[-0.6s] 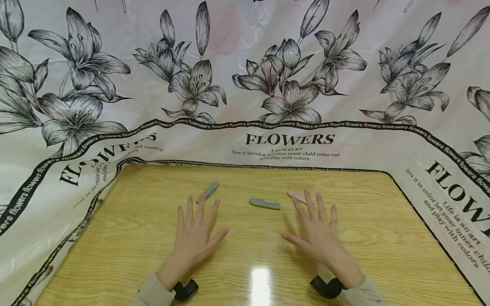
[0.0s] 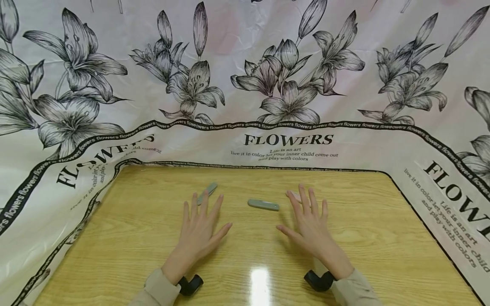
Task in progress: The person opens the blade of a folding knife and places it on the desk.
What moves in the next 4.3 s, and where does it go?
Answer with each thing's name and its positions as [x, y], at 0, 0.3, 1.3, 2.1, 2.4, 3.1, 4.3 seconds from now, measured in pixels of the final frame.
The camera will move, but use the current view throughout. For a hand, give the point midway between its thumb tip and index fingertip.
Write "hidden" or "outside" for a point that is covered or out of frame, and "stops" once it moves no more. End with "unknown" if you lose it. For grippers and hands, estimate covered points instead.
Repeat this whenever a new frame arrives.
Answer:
right hand: [286, 208] [280, 203] [268, 199] [269, 206] stops

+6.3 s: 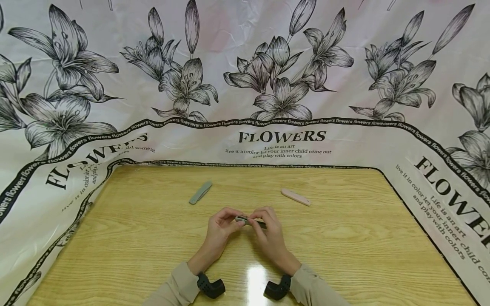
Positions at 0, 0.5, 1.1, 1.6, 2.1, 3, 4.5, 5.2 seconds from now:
left hand: [247, 218] [247, 218] [249, 219] [249, 217] [250, 218] [244, 219] [230, 213] [229, 212]
right hand: [253, 217] [255, 215] [252, 218] [256, 215] [254, 214] [267, 210] [283, 209] [282, 208]

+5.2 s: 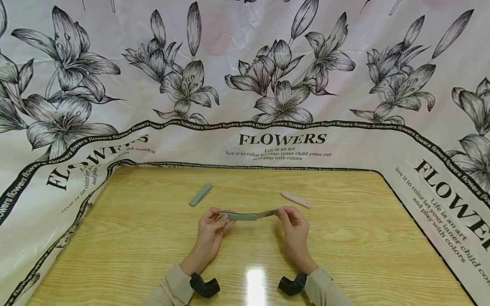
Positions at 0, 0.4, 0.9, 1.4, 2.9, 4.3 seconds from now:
gray-green folding knife: [247, 217] [244, 214] [245, 214] [246, 223] [246, 245] [257, 246]
left hand: [230, 213] [227, 211] [228, 211] [230, 218] [233, 237] [230, 229]
right hand: [283, 209] [281, 210] [281, 211] [281, 217] [282, 242] [284, 233]

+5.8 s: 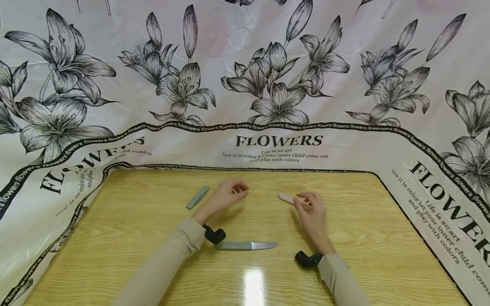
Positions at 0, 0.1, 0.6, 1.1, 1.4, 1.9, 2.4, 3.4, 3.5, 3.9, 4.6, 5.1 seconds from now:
pink folding knife: [291, 200] [291, 200] [291, 200] [291, 200] [291, 202] [292, 204] [292, 206] [280, 204] [278, 205] [272, 215] [266, 224] [259, 227]
left hand: [252, 191] [259, 188] [280, 189] [286, 196] [286, 197] [287, 201] [288, 202] [276, 202] [273, 202] [264, 211] [257, 220] [252, 226]
right hand: [298, 197] [300, 196] [300, 201] [299, 202] [300, 202] [299, 204] [298, 206] [288, 205] [286, 207] [281, 217] [277, 224] [272, 221]

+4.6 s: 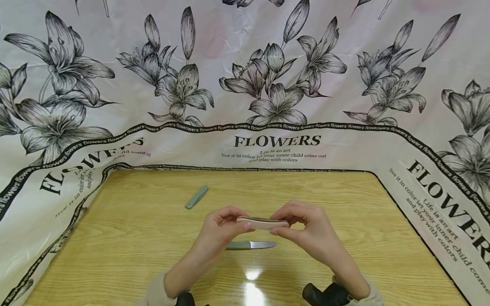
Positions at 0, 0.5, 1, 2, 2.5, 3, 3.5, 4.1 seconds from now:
pink folding knife: [263, 224] [256, 226] [255, 236] [253, 237] [256, 239] [253, 239] [256, 239] [259, 239]
left hand: [254, 219] [249, 226] [251, 235] stops
right hand: [274, 223] [270, 220] [255, 234] [253, 233] [256, 226] [251, 233] [254, 230] [269, 218]

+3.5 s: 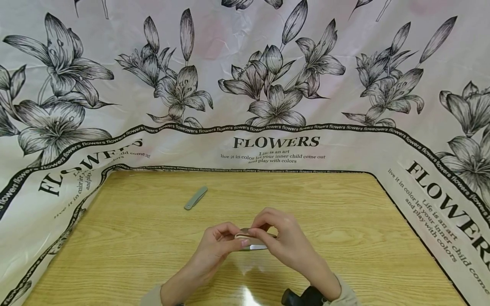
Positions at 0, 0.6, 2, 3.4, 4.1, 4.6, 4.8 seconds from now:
pink folding knife: [255, 241] [259, 240] [257, 242] [249, 230] [249, 228] [241, 220] [238, 215]
left hand: [249, 238] [248, 237] [244, 238] [231, 228] [231, 226] [219, 217] [215, 213]
right hand: [253, 232] [268, 220] [273, 213] [285, 204] [289, 203] stops

